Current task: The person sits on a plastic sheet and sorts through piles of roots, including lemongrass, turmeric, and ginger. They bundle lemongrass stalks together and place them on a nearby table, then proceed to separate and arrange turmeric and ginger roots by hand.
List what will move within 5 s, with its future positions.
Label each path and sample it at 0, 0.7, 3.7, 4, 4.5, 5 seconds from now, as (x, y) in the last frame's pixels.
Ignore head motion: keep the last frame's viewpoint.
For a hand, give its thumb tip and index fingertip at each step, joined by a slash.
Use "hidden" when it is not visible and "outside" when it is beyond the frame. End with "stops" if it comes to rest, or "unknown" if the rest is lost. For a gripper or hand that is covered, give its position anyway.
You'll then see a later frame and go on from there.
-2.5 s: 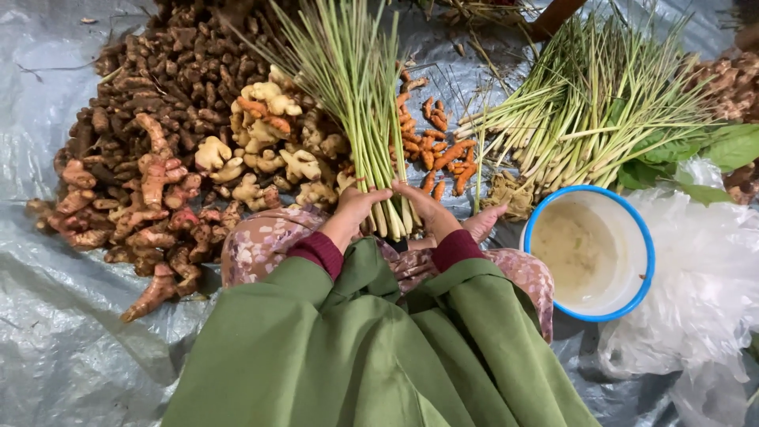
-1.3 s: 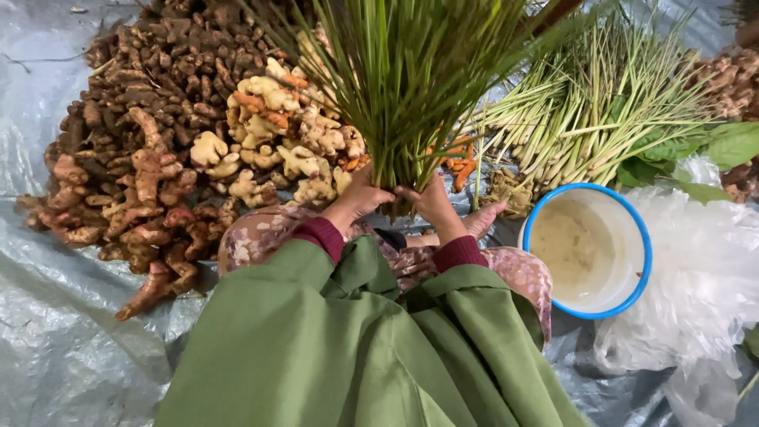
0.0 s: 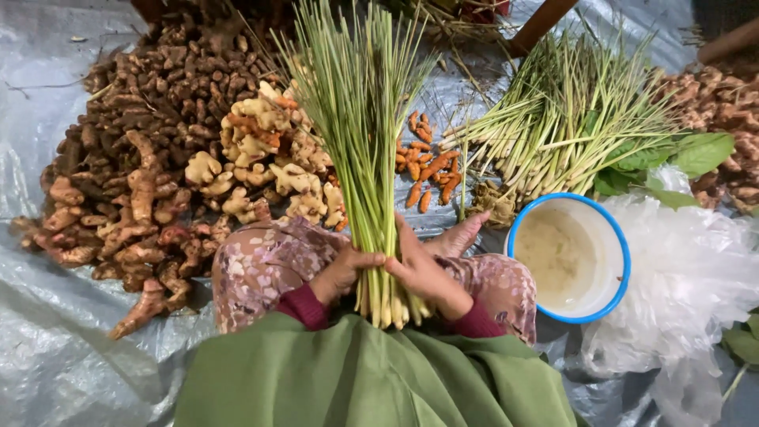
bundle of lemongrass stalks: (365, 178) (334, 169) hidden hidden hidden outside
single lemongrass stalk: hidden (396, 137) (428, 123) (418, 145) (466, 71) outside
left hand: (397, 254)/(392, 237) (376, 263)/(380, 241) outside (336, 90)/(322, 75) (412, 210)/(407, 198) outside
right hand: (376, 261)/(395, 210) (382, 333)/(395, 261) (408, 140)/(423, 142) (380, 203)/(407, 212) (415, 174)/(412, 172) (398, 204)/(395, 190)

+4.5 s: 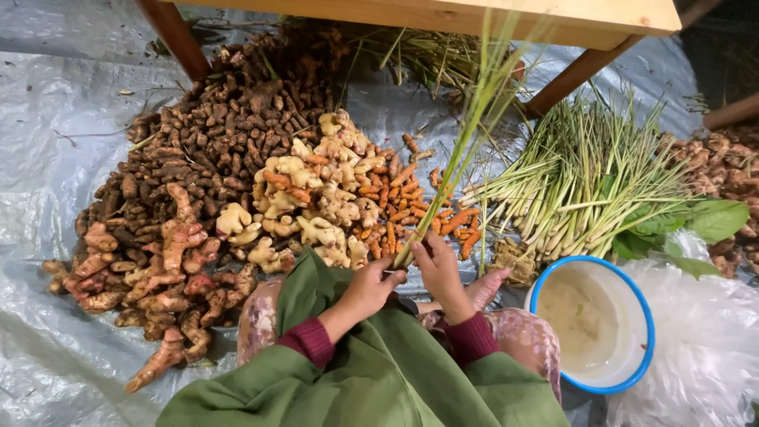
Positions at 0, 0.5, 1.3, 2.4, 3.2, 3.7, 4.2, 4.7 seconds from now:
single lemongrass stalk: (457, 160) (320, 35) hidden hidden hidden hidden hidden hidden
crumpled yellowish cloth: (514, 261) (514, 261) (514, 261) (514, 261) (521, 257) (533, 257) (565, 233) (455, 248)
left hand: (408, 276)/(405, 263) (317, 78)/(313, 71) (380, 101)/(373, 99) (437, 352)/(432, 351) (411, 280)/(407, 282) (415, 275)/(408, 284) (428, 265)/(434, 272) (417, 254)/(419, 249)
right hand: (414, 241)/(411, 239) (395, 269)/(394, 256) (400, 257)/(388, 251) (486, 235)/(489, 226) (521, 230)/(519, 232) (515, 252)/(535, 241) (536, 224)/(553, 209) (472, 264)/(469, 239)

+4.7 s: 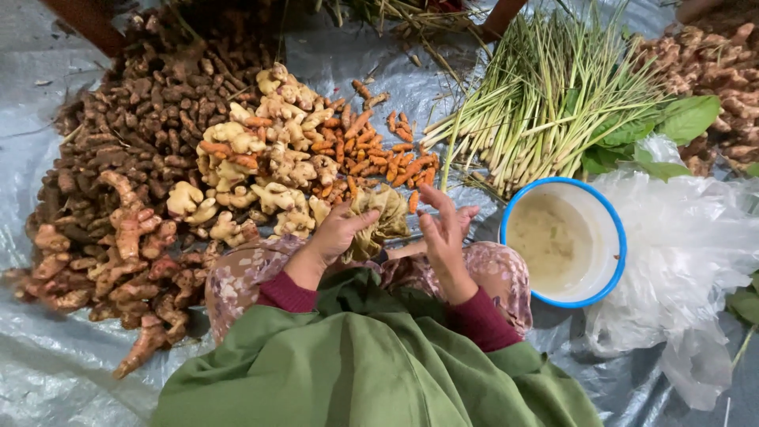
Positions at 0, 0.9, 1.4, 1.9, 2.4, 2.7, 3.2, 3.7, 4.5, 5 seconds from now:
crumpled yellowish cloth: (378, 221) (510, 169) (508, 156) (487, 167) (402, 222) (415, 221) (406, 217) (394, 241) (398, 233) (362, 259)
large orange turmeric root: (414, 168) (414, 168) (430, 162) (392, 153) (381, 229) (396, 243) (392, 243) (376, 248) (374, 238) (345, 252)
left hand: (370, 212)/(372, 205) (393, 223)/(392, 209) (413, 186)/(409, 174) (376, 182)/(379, 187) (393, 219)/(386, 233) (395, 236)/(387, 252) (391, 233)/(385, 254) (380, 220)/(382, 247) (384, 225)/(379, 254) (353, 212)/(370, 234)
right hand: (422, 217)/(420, 187) (542, 173)/(513, 161) (526, 171)/(498, 165) (490, 168)/(481, 164) (398, 209)/(405, 186) (421, 193)/(413, 199) (417, 200)/(411, 203) (401, 206)/(403, 192) (427, 194)/(403, 197) (362, 250)/(357, 221)

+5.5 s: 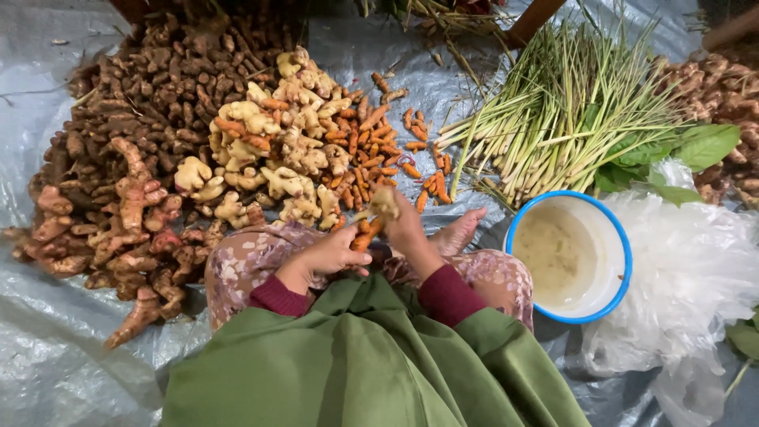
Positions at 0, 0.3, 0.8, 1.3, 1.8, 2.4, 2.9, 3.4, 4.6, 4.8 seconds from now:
crumpled yellowish cloth: (383, 203) (436, 185) (415, 178) (395, 196) (402, 165) (378, 157) (431, 173) (414, 182) (383, 196) (398, 180)
large orange turmeric root: (365, 235) (343, 195) (335, 158) (337, 161) (337, 167) (339, 156) (339, 162) (352, 158) (371, 160) (362, 143)
handful of small turmeric pieces: (434, 189) (419, 198) (395, 213) (385, 214) stops
left hand: (373, 257)/(370, 212) (346, 212)/(350, 193) (341, 178)/(331, 144) (343, 182)/(334, 151) (344, 190)/(336, 157) (345, 180)/(338, 148) (344, 180)/(335, 149) (356, 182)/(344, 149) (371, 180)/(367, 165) (360, 159)/(349, 137)
right hand: (387, 208)/(384, 189) (428, 180)/(437, 180) (410, 190)/(411, 171) (394, 200)/(388, 183) (409, 161)/(400, 139) (376, 167)/(373, 152) (423, 182)/(428, 174) (413, 189)/(409, 167) (381, 213)/(382, 198) (398, 191)/(398, 175)

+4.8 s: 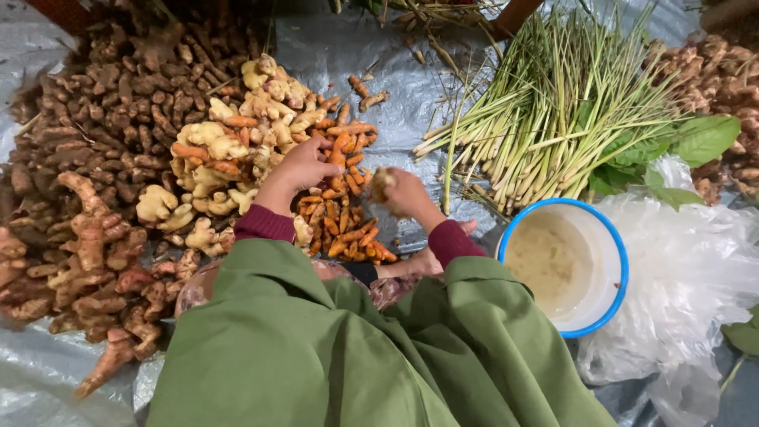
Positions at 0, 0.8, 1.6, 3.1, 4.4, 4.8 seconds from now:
crumpled yellowish cloth: (382, 184) (426, 203) (481, 164) (387, 197) (384, 205) (363, 200)
large orange turmeric root: (337, 154) (398, 166) (389, 178) stops
small orange turmeric piece: hidden hidden hidden (350, 186) (359, 208) (354, 197)
left hand: (337, 170)/(325, 145) (405, 181)/(395, 170) (436, 245)/(442, 216) (345, 188)/(351, 176) (351, 186)/(357, 197) (354, 192)/(358, 192)
right hand: (382, 195)/(381, 178) (431, 198)/(419, 186) (486, 161)/(479, 157) (385, 188)/(382, 177) (390, 194)/(389, 182) (359, 205)/(360, 190)

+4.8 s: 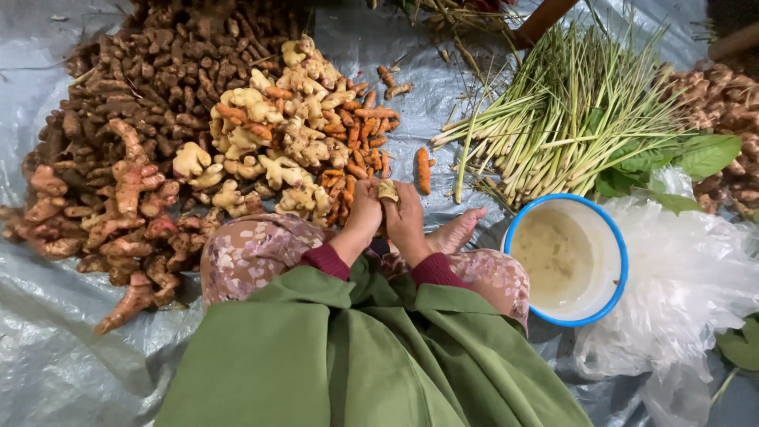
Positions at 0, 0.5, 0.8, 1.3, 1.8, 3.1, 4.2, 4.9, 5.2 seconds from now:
crumpled yellowish cloth: (388, 192) (407, 202) (392, 194) (401, 204) (417, 191) (389, 196) (380, 220) (398, 193) (397, 203)
small orange turmeric piece: (378, 190) (386, 185) (385, 174) (388, 189) (401, 178) (437, 171) stops
small orange turmeric piece: hidden hidden hidden hidden hidden (383, 202) (368, 183) (376, 190) (386, 200)
left hand: (378, 186)/(381, 187) (395, 184)/(381, 175) (382, 183)/(397, 180) (386, 191)/(385, 166) (387, 161)/(386, 156) (382, 202)/(381, 196) (369, 181)/(363, 176) (381, 199)/(375, 187) (387, 210)/(382, 196)
right hand: (384, 196)/(386, 182) (417, 179)/(408, 178) (398, 193)/(393, 171) (399, 191)/(394, 182) (413, 180)/(420, 166) (384, 190)/(379, 172) (381, 191)/(377, 197) (399, 178)/(391, 162) (398, 178)/(393, 178)

